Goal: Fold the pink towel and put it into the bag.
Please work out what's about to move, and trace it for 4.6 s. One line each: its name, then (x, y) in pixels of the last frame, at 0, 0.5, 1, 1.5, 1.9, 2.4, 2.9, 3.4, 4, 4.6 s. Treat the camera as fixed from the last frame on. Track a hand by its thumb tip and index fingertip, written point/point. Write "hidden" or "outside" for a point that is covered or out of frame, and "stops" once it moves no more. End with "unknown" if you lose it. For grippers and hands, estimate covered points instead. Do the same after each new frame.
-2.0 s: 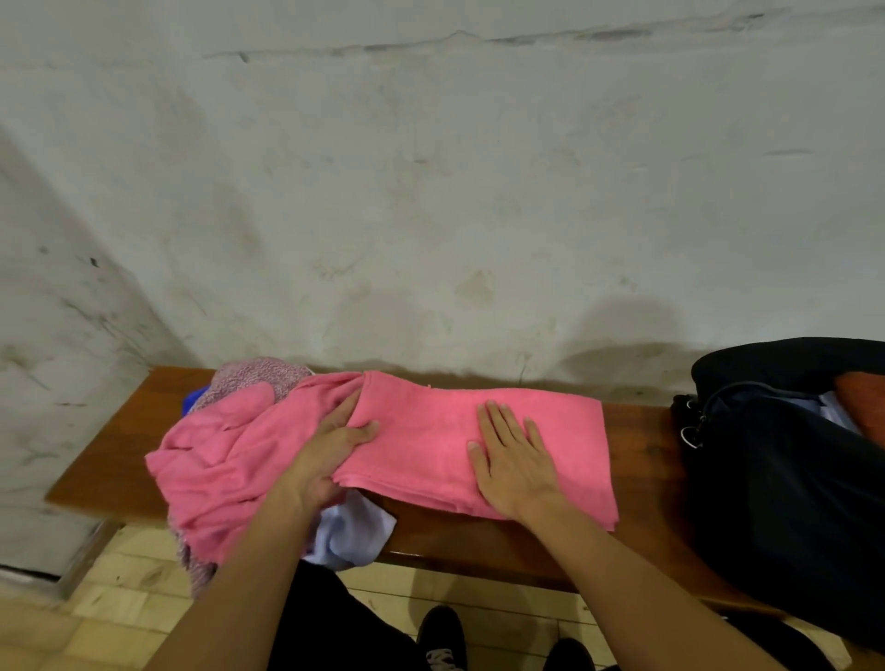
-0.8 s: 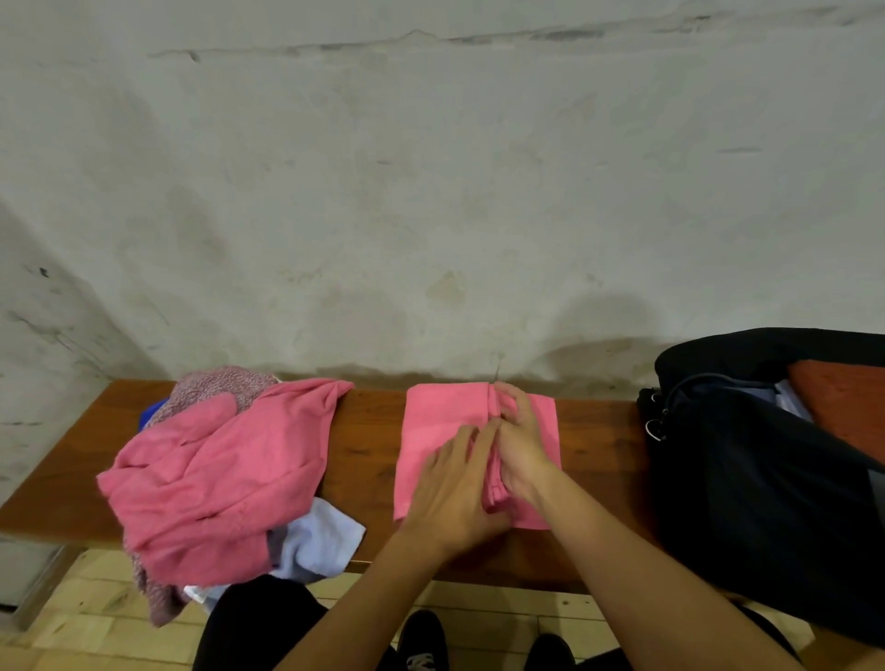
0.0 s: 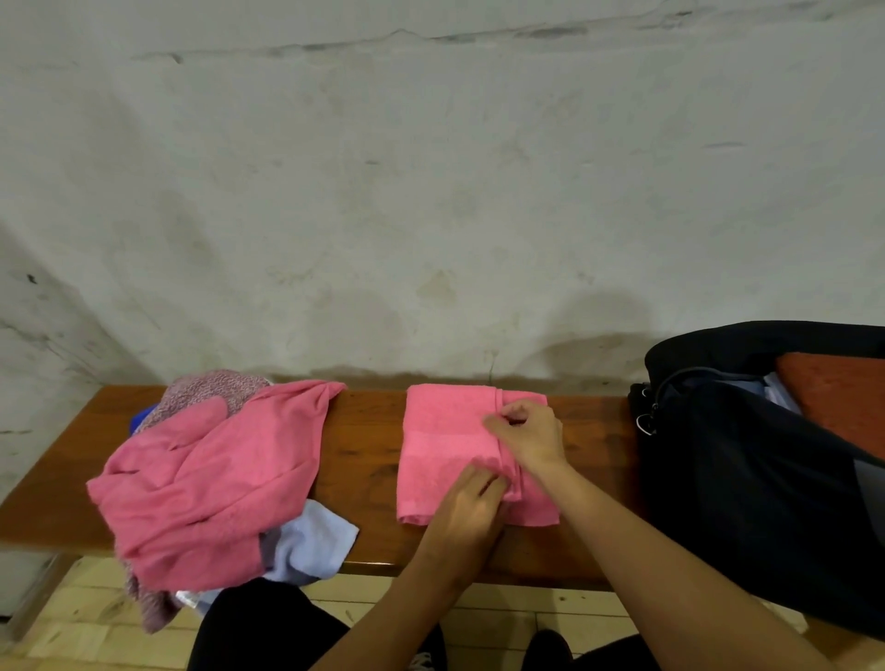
pink towel: (470, 452) (470, 452) (469, 452) (486, 450) (488, 451) (489, 453) (489, 453) (486, 453) (483, 464) (491, 451)
left hand: (513, 502)/(513, 481) (515, 489)/(517, 491) (510, 488)/(528, 459) (555, 517)/(557, 486) (480, 432)/(465, 387) (500, 451)/(467, 396) (492, 440)/(464, 391) (457, 444)/(434, 407) (455, 452)/(441, 443) (454, 437)/(451, 388)
right hand: (485, 419)/(493, 415) (498, 406)/(496, 404) (498, 419)/(504, 403) (541, 423)/(549, 409) (496, 423)/(507, 387) (498, 441)/(519, 398) (499, 435)/(531, 395) (516, 435)/(552, 409) (510, 463)/(522, 466) (534, 451)/(520, 400)

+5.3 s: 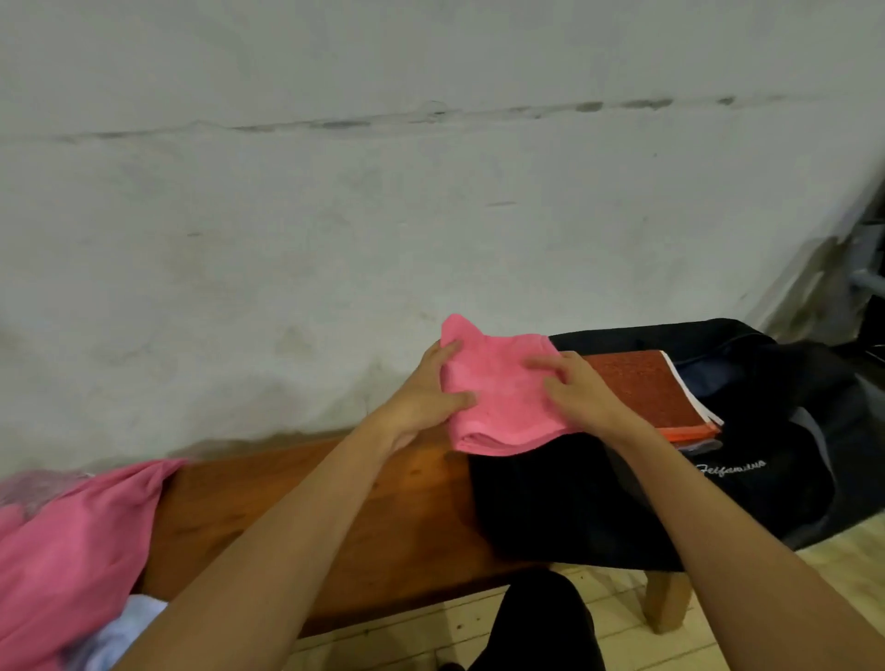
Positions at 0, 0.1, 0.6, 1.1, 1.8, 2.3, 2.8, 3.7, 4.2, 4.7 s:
pink towel: (503, 390) (533, 380) (638, 357) (643, 371) (649, 374) (651, 363) (468, 456) stops
pink towel: (69, 553) (69, 553) (69, 553) (69, 553) (69, 553) (69, 553) (69, 553) (69, 553) outside outside
left hand: (477, 397)/(459, 339) (503, 389)/(486, 331) (599, 372)/(578, 318) (609, 398)/(583, 355) (622, 432)/(586, 365) (592, 367)/(577, 364) (421, 335)/(426, 349) (95, 550)/(74, 505) (39, 587)/(42, 571) (40, 469)/(42, 455)
right hand: (551, 382)/(521, 361) (579, 382)/(548, 355) (664, 382)/(643, 348) (670, 401)/(652, 368) (621, 399)/(633, 369) (615, 371)/(617, 380) (489, 339)/(477, 369) (162, 438)/(150, 483) (127, 491)/(124, 536) (12, 617)/(43, 569)

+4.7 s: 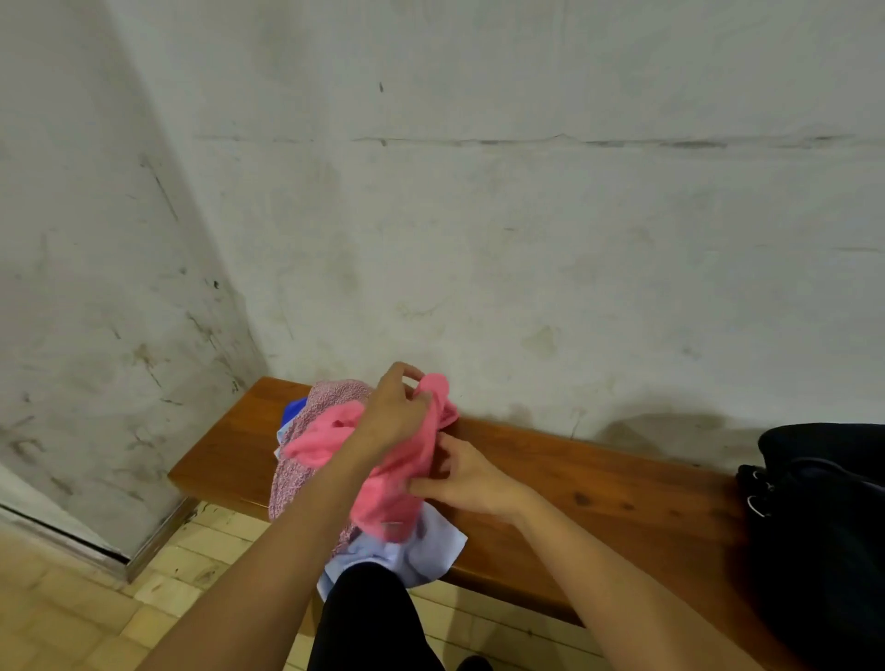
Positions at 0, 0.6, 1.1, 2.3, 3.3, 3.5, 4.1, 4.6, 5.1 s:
pink towel: (384, 457) (475, 471) (497, 527) (539, 540) (551, 547) (551, 539) (589, 515) (606, 463) (591, 501)
left hand: (425, 388)/(426, 378) (498, 384)/(491, 375) (537, 498)/(544, 478) (488, 526)/(458, 479) (484, 473)/(486, 491) (479, 453)/(491, 456) (487, 420)/(492, 404) (505, 325)/(509, 319) (480, 380)/(486, 374)
right hand: (400, 486)/(406, 459) (494, 457)/(483, 450) (564, 476)/(512, 492) (632, 516)/(611, 515) (629, 521)/(614, 525) (657, 496)/(635, 492) (747, 451)/(756, 463) (783, 342)/(768, 359) (723, 393)/(708, 394)

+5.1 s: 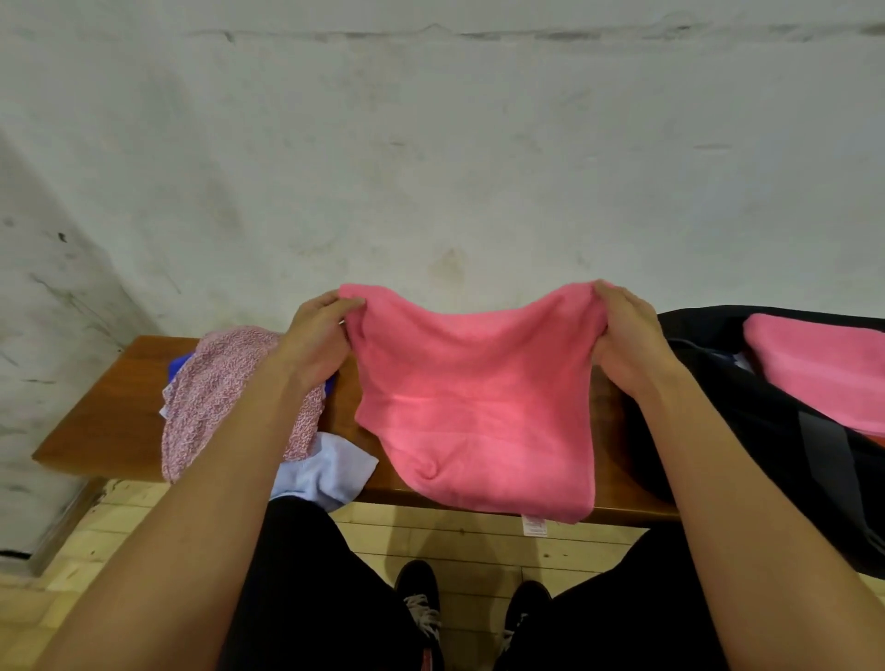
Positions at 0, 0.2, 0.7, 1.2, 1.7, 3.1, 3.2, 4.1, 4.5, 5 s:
pink towel: (480, 403) (479, 423) (482, 424) (476, 298) (475, 366) (458, 343) (456, 332) (460, 317) (444, 407) (473, 413)
left hand: (365, 303)/(371, 296) (376, 338)/(376, 303) (372, 326)/(378, 322) (385, 171)/(401, 150) (372, 320)/(388, 313) (351, 308)/(362, 281) (340, 319)/(350, 297) (355, 257)/(351, 284) (319, 210)/(339, 233) (364, 288)/(373, 294)
right hand: (591, 287)/(580, 290) (561, 320)/(556, 333) (585, 314)/(572, 332) (599, 185)/(590, 183) (610, 323)/(598, 337) (579, 283)/(569, 293) (581, 282)/(575, 284) (604, 237)/(599, 235) (639, 205)/(619, 210) (579, 315)/(570, 283)

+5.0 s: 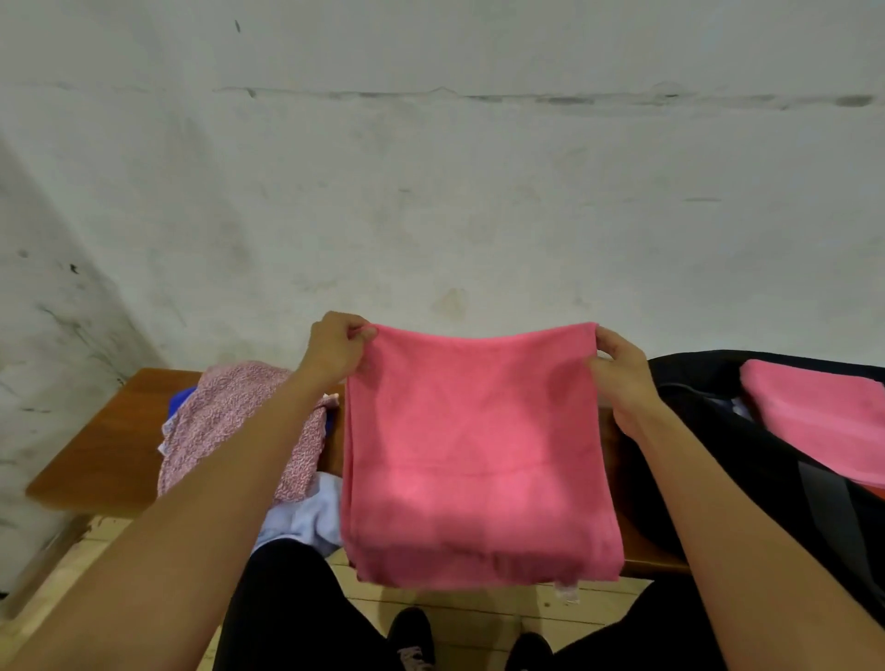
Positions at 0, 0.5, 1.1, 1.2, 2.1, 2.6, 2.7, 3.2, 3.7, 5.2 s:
pink towel: (474, 457) (477, 469) (475, 481) (474, 480) (464, 476) (469, 480) (469, 483) (469, 489) stops
left hand: (370, 329)/(377, 335) (397, 368)/(398, 346) (377, 451)/(380, 431) (377, 435)/(380, 429) (365, 496)/(359, 486) (370, 529)/(368, 542) (378, 539)/(370, 559) (351, 542)/(353, 575) (336, 536)/(336, 566) (342, 554)/(344, 556)
right hand: (579, 361)/(570, 329) (564, 386)/(565, 364) (571, 461)/(558, 446) (566, 455)/(558, 442) (544, 495)/(568, 522) (571, 513)/(586, 558) (574, 520)/(583, 564) (582, 564)/(569, 569) (598, 581)/(591, 585) (582, 602)/(592, 561)

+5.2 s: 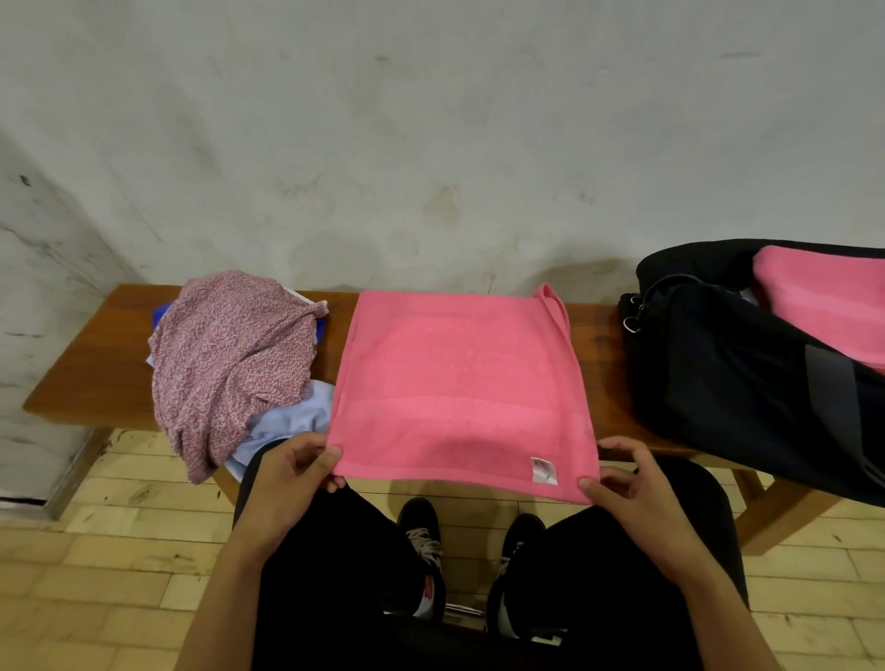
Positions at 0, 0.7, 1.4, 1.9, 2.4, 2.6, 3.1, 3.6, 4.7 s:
pink towel: (462, 392) (467, 393) (468, 358) (467, 360) (465, 358) (463, 360) (466, 350) (466, 352) (466, 342)
left hand: (341, 450)/(344, 452) (297, 431)/(317, 425) (323, 356)/(327, 340) (320, 363)/(324, 355) (322, 331)/(331, 330) (339, 304)/(340, 304) (356, 278)/(356, 288) (372, 288)/(373, 298) (375, 274)/(370, 271)
right hand: (576, 483)/(587, 447) (622, 463)/(601, 445) (618, 358)/(603, 347) (601, 362)/(603, 364) (595, 339)/(589, 356) (585, 325)/(581, 332) (579, 299)/(577, 313) (573, 304)/(574, 308) (576, 279)/(574, 278)

